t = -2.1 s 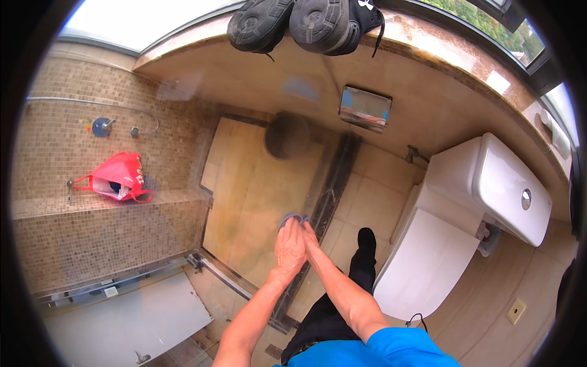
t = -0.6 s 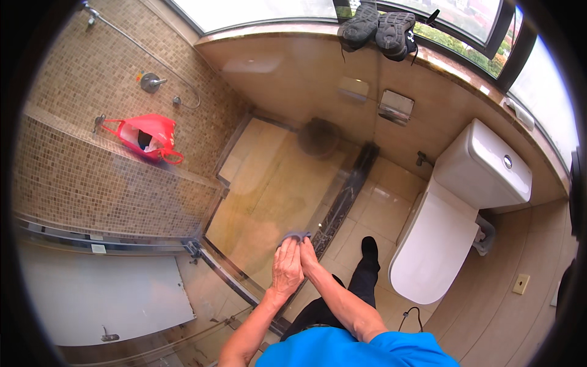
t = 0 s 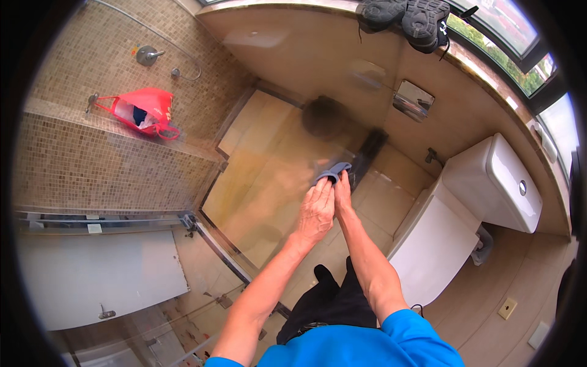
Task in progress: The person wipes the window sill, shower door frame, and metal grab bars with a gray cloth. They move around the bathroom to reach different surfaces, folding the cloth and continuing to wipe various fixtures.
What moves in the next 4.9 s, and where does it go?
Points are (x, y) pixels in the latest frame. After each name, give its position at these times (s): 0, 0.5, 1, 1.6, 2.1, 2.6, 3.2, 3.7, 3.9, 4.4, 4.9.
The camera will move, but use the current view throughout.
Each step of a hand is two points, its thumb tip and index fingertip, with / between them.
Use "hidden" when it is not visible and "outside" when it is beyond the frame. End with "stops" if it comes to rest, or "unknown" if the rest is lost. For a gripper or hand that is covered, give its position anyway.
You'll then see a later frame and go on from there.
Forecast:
gray cloth: (334, 172) (284, 238) (290, 203) (244, 257) (280, 239) (304, 215) (257, 260) (287, 237) (281, 250) (244, 268) (253, 281)
left hand: (328, 203)/(330, 184) (276, 270)/(276, 256) (286, 244)/(279, 228) (243, 289)/(230, 282) (281, 266)/(276, 252) (302, 242)/(300, 227) (257, 287)/(247, 277) (281, 270)/(279, 255) (279, 277)/(277, 263) (244, 292)/(234, 286) (254, 304)/(249, 295)
right hand: (333, 172)/(332, 167) (287, 234)/(288, 230) (298, 200)/(306, 188) (253, 248)/(262, 232) (285, 234)/(288, 231) (310, 211)/(314, 203) (263, 259)/(267, 245) (293, 233)/(297, 224) (287, 248)/(288, 240) (255, 263)/(261, 253) (264, 276)/(267, 269)

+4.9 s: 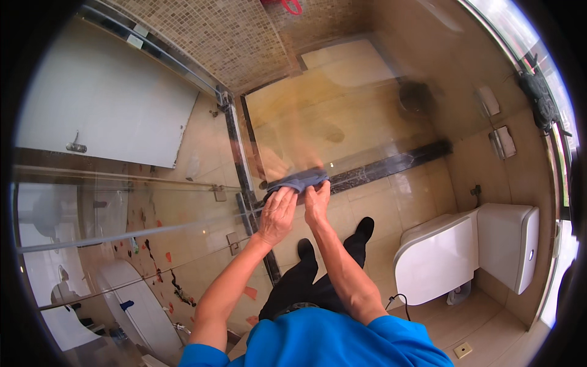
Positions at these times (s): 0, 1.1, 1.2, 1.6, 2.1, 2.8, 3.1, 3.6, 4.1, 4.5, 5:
gray cloth: (299, 182) (244, 195) (248, 192) (247, 198) (251, 200) (228, 209) (231, 213) (270, 197) (268, 202) (280, 201) (286, 201)
left hand: (291, 206)/(294, 193) (237, 209)/(226, 200) (241, 209)/(232, 198) (243, 212)/(228, 201) (253, 209)/(226, 203) (227, 209)/(205, 213) (233, 211)/(212, 215) (272, 201)/(259, 199) (269, 204)/(252, 205) (277, 207)/(263, 203) (281, 206)/(273, 201)
right hand: (308, 185)/(314, 179) (261, 190)/(266, 181) (264, 189)/(269, 180) (260, 196)/(262, 186) (269, 197)/(268, 195) (242, 207)/(238, 207) (242, 212)/(238, 213) (285, 196)/(284, 194) (279, 201)/(279, 201) (290, 197)/(291, 197) (293, 202)/(290, 198)

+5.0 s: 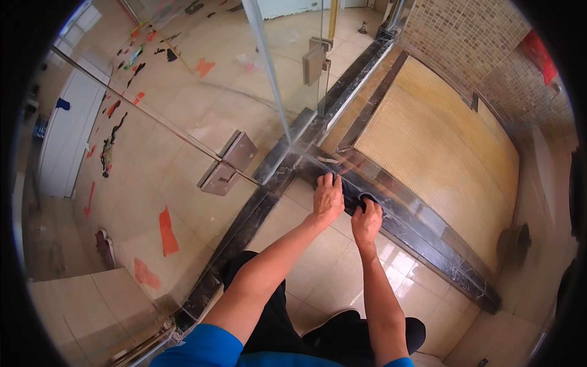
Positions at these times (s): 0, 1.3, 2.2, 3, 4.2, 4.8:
gray cloth: (353, 195) (361, 207) (394, 234) (434, 262) (409, 253) (439, 273)
left hand: (338, 194)/(338, 175) (351, 211)/(361, 200) (384, 235)/(393, 230) (422, 261)/(431, 257) (402, 251)/(414, 247) (434, 272)/(441, 266)
right hand: (359, 207)/(363, 198) (363, 220)/(368, 213) (400, 244)/(401, 238) (434, 270)/(437, 265) (410, 256)/(413, 255) (444, 270)/(440, 276)

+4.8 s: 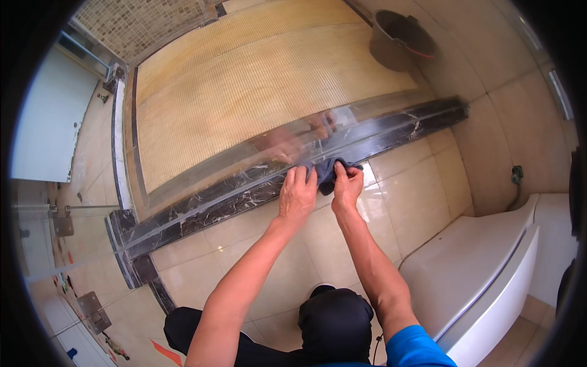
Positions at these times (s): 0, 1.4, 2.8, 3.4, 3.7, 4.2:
gray cloth: (327, 173) (325, 171) (393, 144) (421, 125) (416, 131) (430, 122)
left hand: (311, 185)/(312, 171) (308, 187)/(313, 181) (381, 152)/(397, 142) (412, 138)/(417, 131) (394, 148)/(406, 138) (420, 136)/(425, 128)
right hand: (335, 162)/(343, 168) (328, 164)/(337, 170) (399, 136)/(396, 141) (422, 121)/(428, 130) (413, 129)/(427, 129) (435, 117)/(445, 119)

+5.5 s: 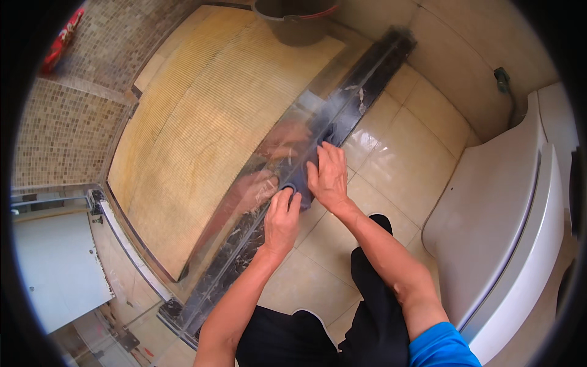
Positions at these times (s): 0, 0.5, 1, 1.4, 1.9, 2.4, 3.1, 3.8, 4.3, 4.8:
gray cloth: (301, 178) (290, 196) (270, 157) (280, 173) (175, 209) (264, 200) (194, 261) (197, 255) (204, 246) (245, 220)
left hand: (292, 207)/(296, 195) (283, 221)/(286, 211) (253, 225)/(254, 223) (262, 222)/(261, 216) (168, 283)/(151, 299) (250, 238)/(245, 225) (185, 293)/(165, 293) (219, 280)/(179, 281) (217, 257)/(212, 254) (238, 237)/(239, 226)
right hand: (307, 167)/(315, 148) (301, 177)/(304, 166) (302, 131)/(307, 84) (303, 152)/(308, 138) (224, 139)/(242, 94) (279, 184)/(284, 171) (230, 232)/(210, 218) (215, 235)/(208, 224) (204, 268)/(194, 265) (253, 226)/(251, 215)

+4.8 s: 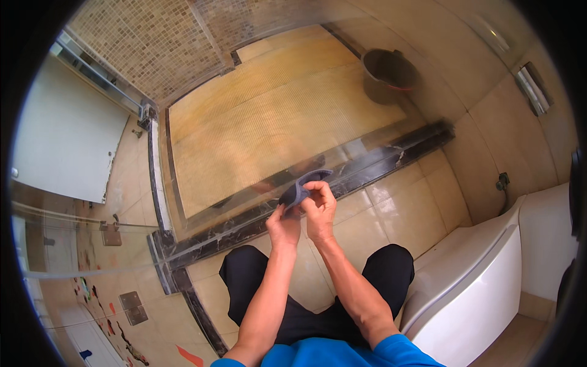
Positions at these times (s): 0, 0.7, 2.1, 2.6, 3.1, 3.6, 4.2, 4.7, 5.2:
gray cloth: (297, 191) (294, 203) (236, 204) (261, 217) (253, 221) (209, 230) (226, 238) (194, 241) (145, 235)
left hand: (280, 202)/(285, 195) (282, 206)/(281, 203) (223, 215)/(221, 207) (244, 224)/(242, 223) (245, 225)/(243, 223) (192, 236)/(188, 232) (216, 238)/(211, 235) (185, 246)/(182, 246) (129, 240)/(122, 239)
right hand: (305, 195)/(308, 187) (308, 197)/(314, 191) (243, 204)/(241, 195) (275, 212)/(279, 207) (262, 219)/(266, 215) (217, 228)/(221, 221) (239, 232)/(236, 229) (205, 241)/(202, 236) (167, 228)/(160, 215)

